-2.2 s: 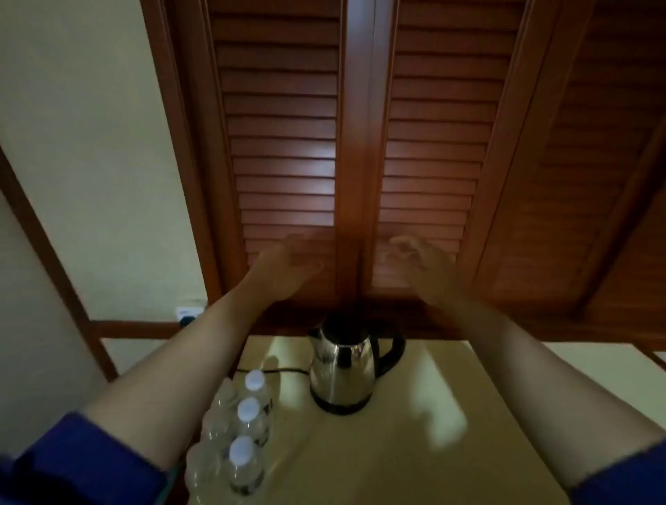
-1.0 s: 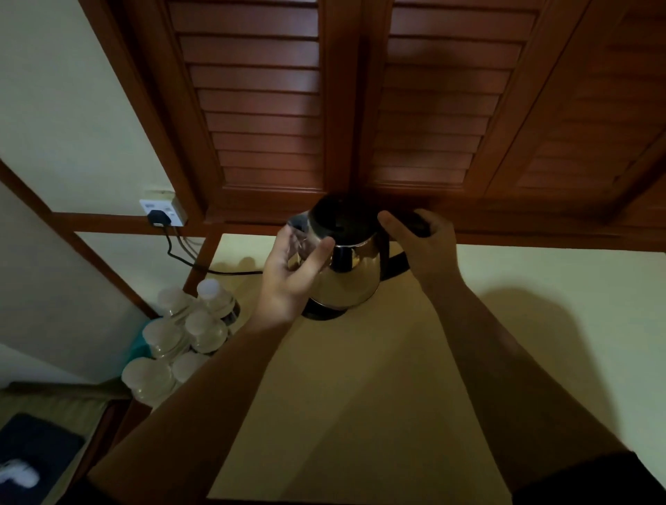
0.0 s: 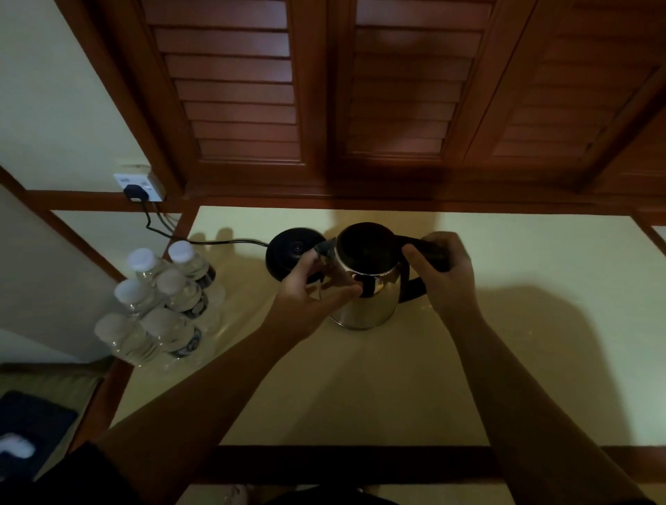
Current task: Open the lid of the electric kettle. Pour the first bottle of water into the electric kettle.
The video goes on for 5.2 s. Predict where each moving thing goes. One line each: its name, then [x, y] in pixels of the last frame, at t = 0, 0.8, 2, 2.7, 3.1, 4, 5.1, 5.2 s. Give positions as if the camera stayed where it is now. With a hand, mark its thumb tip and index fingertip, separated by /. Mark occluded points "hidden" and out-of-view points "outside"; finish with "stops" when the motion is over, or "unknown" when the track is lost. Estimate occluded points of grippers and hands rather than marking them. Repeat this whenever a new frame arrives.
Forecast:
water bottle with blue label: [179, 338] [179, 338] [179, 338] [179, 338] [179, 338] [186, 340] [327, 342] [346, 345]
white bottle cap: [158, 321] [158, 321] [158, 321] [158, 321] [158, 321] [160, 319] [324, 326] [347, 328]
left hand: [357, 289]/[335, 251] [227, 300]/[226, 278] [345, 281]/[340, 265] [344, 287]/[338, 269] [347, 286]/[338, 264] [144, 341]/[146, 312] [315, 346]/[319, 321] [344, 346]/[350, 321]
right hand: [406, 251]/[419, 247] [270, 278]/[283, 248] [361, 231]/[385, 213] [452, 227]/[422, 229] [433, 261]/[446, 235] [164, 377]/[189, 326] [308, 366]/[329, 326] [330, 365]/[351, 326]

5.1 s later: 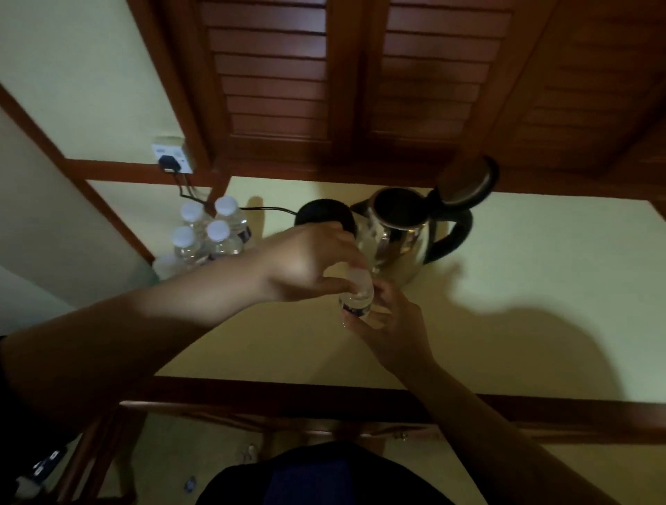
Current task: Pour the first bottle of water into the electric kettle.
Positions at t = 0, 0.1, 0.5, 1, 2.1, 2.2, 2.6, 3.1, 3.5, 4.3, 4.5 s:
water bottle with blue label: [357, 299] [375, 302] [390, 305] [390, 310] [389, 311] [391, 311] [386, 311] [385, 310] [386, 312] [374, 282] [358, 241]
white bottle cap: [359, 278] [380, 282] [404, 285] [404, 289] [402, 287] [403, 287] [404, 288] [357, 277] [348, 318] [354, 317] [356, 316]
left hand: [357, 286]/[360, 267] [382, 288]/[387, 269] [414, 297]/[419, 273] [406, 294]/[415, 276] [405, 298]/[399, 273] [409, 296]/[394, 275] [400, 297]/[413, 265] [366, 284]/[362, 269] [360, 334]/[356, 302] [389, 300]/[380, 265] [375, 254]/[364, 218]
right hand: [343, 313]/[362, 280] [363, 314]/[382, 282] [381, 318]/[391, 283] [381, 321]/[387, 291] [379, 318]/[387, 293] [379, 319]/[386, 294] [378, 319]/[385, 294] [374, 322]/[387, 293] [377, 333]/[383, 295] [389, 272]/[440, 237] [389, 270]/[442, 235]

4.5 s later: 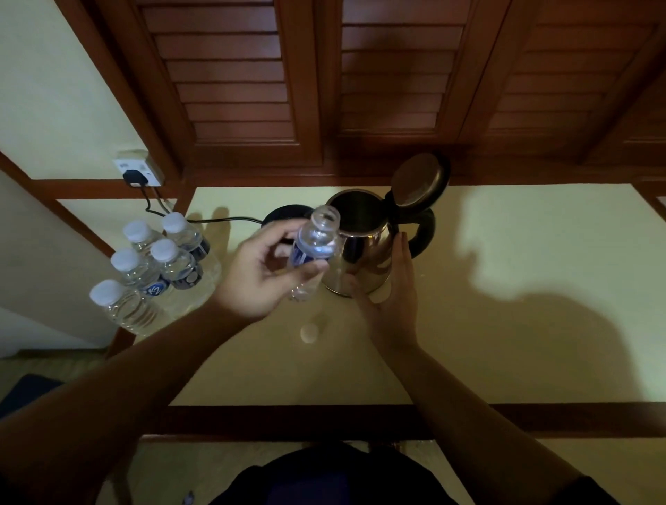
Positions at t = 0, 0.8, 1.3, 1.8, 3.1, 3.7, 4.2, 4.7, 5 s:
water bottle with blue label: [312, 250] [300, 216] [298, 209] [294, 207] [294, 203] [295, 203] [301, 197] [310, 201] [312, 201]
left hand: [320, 266]/[311, 227] [325, 231]/[315, 204] [322, 229]/[313, 197] [316, 230]/[310, 194] [313, 225]/[317, 185] [307, 227]/[312, 193] [286, 240]/[308, 169] [280, 219]/[288, 190] [302, 195]/[298, 187]

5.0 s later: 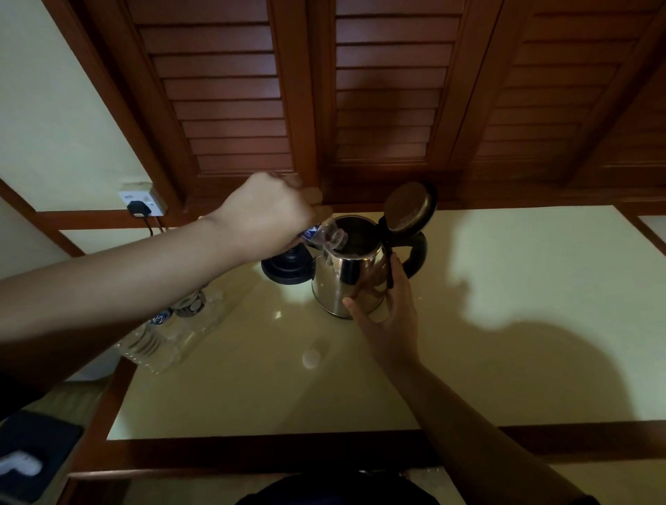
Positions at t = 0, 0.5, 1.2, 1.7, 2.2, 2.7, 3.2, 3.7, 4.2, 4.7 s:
water bottle with blue label: [312, 230] [297, 228] [344, 335] [348, 340] [348, 338] [351, 343] [351, 340] [352, 338] [346, 340] [390, 324]
white bottle cap: [311, 358] [311, 358] [310, 359] [310, 359] [338, 310] [350, 325] [348, 318] [346, 311] [343, 316] [397, 306]
left hand: [303, 224]/[298, 217] [311, 252]/[317, 213] [351, 357]/[346, 317] [321, 375]/[322, 338] [345, 322]/[350, 294] [347, 331]/[367, 311] [361, 332]/[364, 303] [366, 313]/[345, 308] [362, 327]/[344, 311] [393, 333]/[392, 279]
right hand: [346, 300]/[394, 254] [346, 300]/[395, 254] [368, 356]/[373, 313] [343, 360]/[354, 321] [343, 358]/[353, 317] [343, 358]/[353, 323] [344, 357]/[352, 320] [343, 352]/[350, 322] [339, 356]/[346, 319] [378, 345]/[390, 311]

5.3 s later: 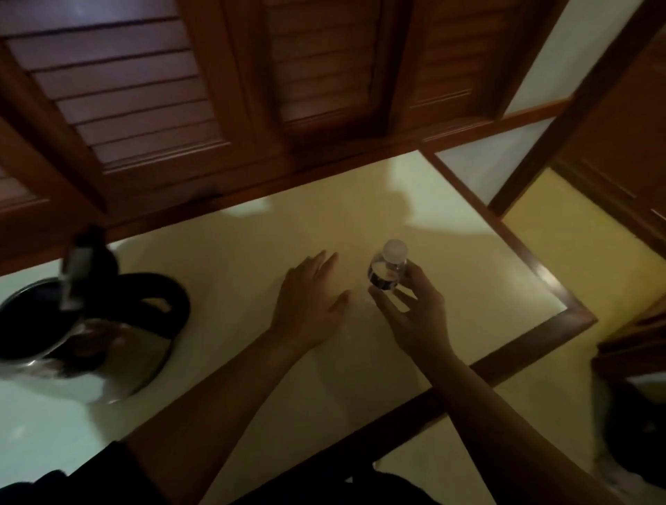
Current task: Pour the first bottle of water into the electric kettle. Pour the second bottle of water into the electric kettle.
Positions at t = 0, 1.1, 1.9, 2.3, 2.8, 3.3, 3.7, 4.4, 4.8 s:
water bottle with blue label: [386, 272] [430, 134] stops
white bottle cap: [394, 251] [442, 105] stops
clear ribbed water bottle: outside outside outside outside outside outside outside [47, 489] [115, 455]
left hand: [348, 288]/[333, 252] [384, 222]/[357, 202] [368, 236]/[349, 211] [279, 353]/[280, 344] outside outside outside outside outside/[41, 457]
right hand: [373, 291]/[391, 259] [423, 145]/[441, 124] [436, 197]/[454, 171] [305, 300]/[307, 302] outside outside outside outside/[9, 470] [107, 485]/[92, 442]

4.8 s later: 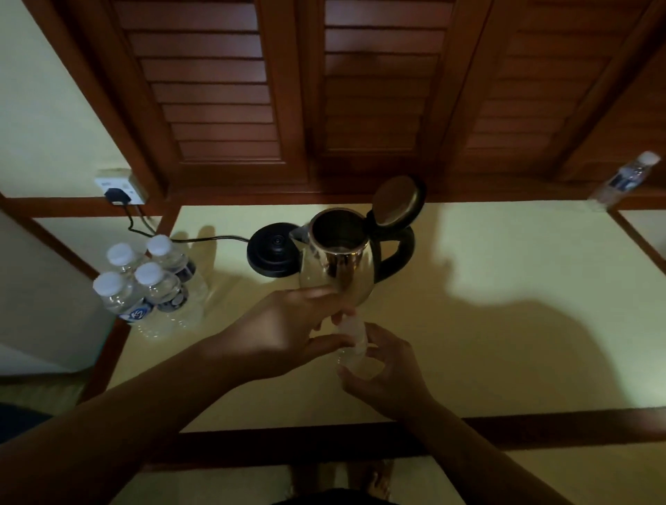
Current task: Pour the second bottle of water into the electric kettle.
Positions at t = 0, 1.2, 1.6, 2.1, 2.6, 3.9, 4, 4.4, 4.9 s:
clear ribbed water bottle: [353, 344] [340, 344] [342, 344] [336, 345] [335, 343] [273, 234] [273, 229] [278, 229] [281, 228]
white bottle cap: [352, 325] [338, 322] [338, 320] [283, 360] hidden [282, 363] stops
left hand: [352, 339]/[356, 313] [341, 336]/[343, 312] [358, 321]/[337, 305] [287, 374]/[291, 350] [331, 374]/[328, 313] [297, 246]/[291, 227] [298, 244]/[290, 225] [300, 246]/[293, 214] [302, 241]/[297, 213]
right hand: [341, 363]/[342, 327] [325, 361]/[332, 323] [324, 362]/[332, 336] [323, 362]/[333, 326] [376, 347]/[375, 310] [338, 298]/[380, 250] stops

